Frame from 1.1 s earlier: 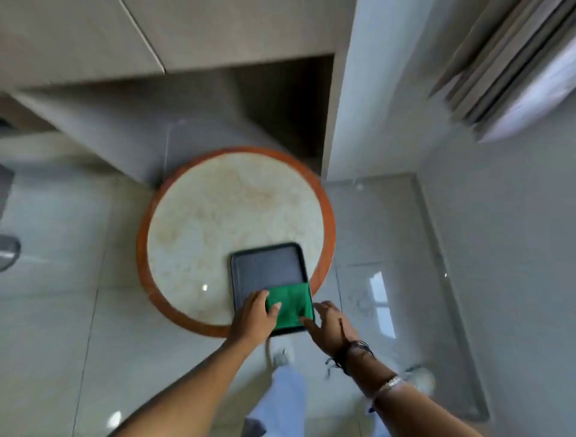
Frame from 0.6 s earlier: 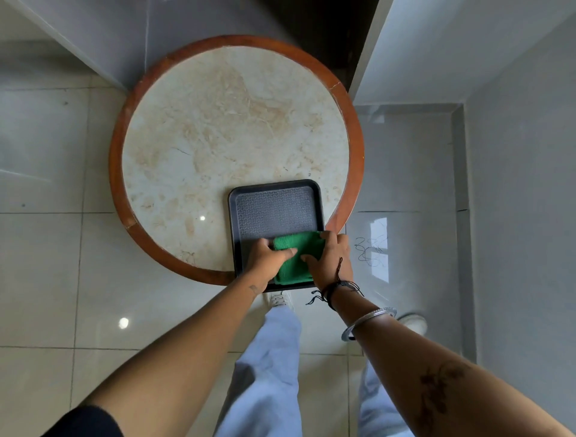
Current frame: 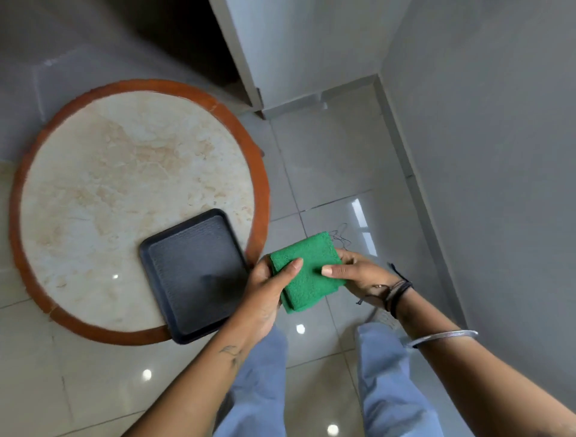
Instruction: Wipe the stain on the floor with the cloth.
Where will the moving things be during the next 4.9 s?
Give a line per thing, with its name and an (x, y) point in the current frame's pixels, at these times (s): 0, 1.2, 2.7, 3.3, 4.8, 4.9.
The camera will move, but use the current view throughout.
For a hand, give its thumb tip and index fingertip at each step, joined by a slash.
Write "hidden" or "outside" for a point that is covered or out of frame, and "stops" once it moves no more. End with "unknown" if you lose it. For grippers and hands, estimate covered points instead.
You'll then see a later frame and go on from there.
green folded cloth: (307, 271) (351, 246) (347, 229) (319, 245) (358, 259) (353, 268)
left hand: (306, 265)/(305, 256) (314, 274)/(306, 249) (303, 282)/(304, 250) (298, 283)/(304, 250) (328, 278)/(312, 267) (335, 275)/(317, 273)
right hand: (320, 271)/(309, 258) (344, 261)/(354, 246) (330, 248)/(338, 235) (321, 270)/(315, 253) (357, 269)/(355, 265) (357, 268)/(356, 261)

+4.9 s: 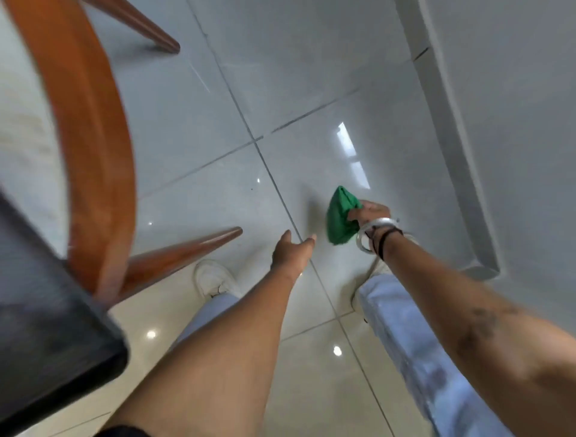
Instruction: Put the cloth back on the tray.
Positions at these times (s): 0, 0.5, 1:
green folded cloth: (343, 216) (88, 339) outside
left hand: (315, 233)/(288, 231) (26, 349)/(31, 331) (1, 369)/outside
right hand: (349, 216)/(346, 205) (74, 411)/(120, 340) (44, 367)/(52, 324)

